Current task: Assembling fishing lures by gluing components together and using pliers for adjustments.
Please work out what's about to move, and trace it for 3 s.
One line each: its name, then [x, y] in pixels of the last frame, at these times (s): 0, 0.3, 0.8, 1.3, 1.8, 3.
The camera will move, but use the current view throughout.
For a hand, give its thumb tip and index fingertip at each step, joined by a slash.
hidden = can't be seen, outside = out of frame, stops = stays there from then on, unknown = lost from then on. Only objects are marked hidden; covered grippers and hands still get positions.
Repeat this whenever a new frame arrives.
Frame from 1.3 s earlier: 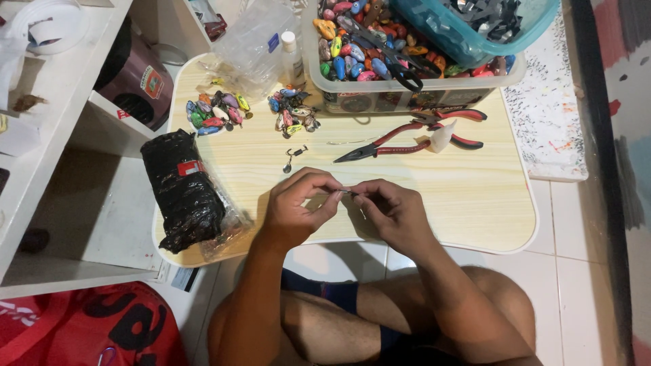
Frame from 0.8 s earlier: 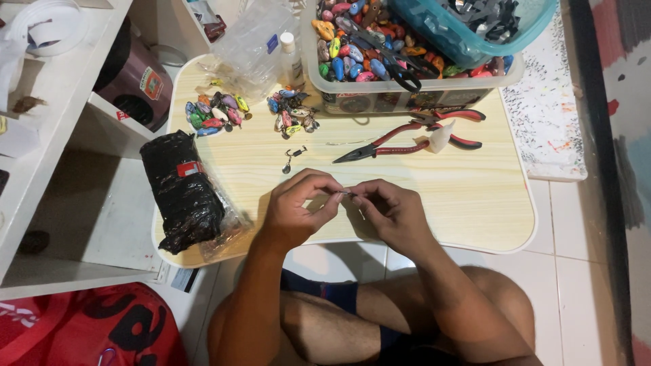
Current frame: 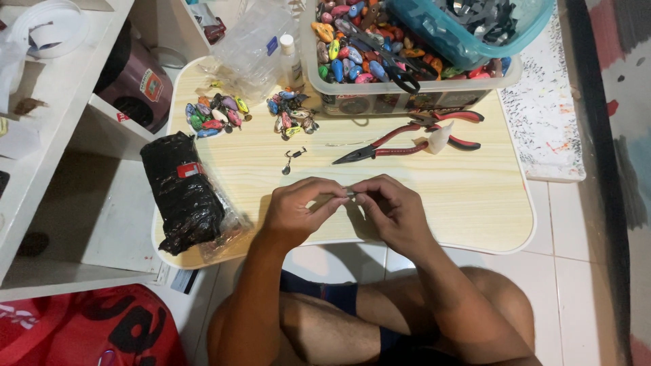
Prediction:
left hand: [338, 199]/[343, 195] [338, 200]/[343, 199] [340, 200]/[344, 197] [339, 198]/[339, 198] [337, 199]/[334, 195] [248, 175]/[239, 166]

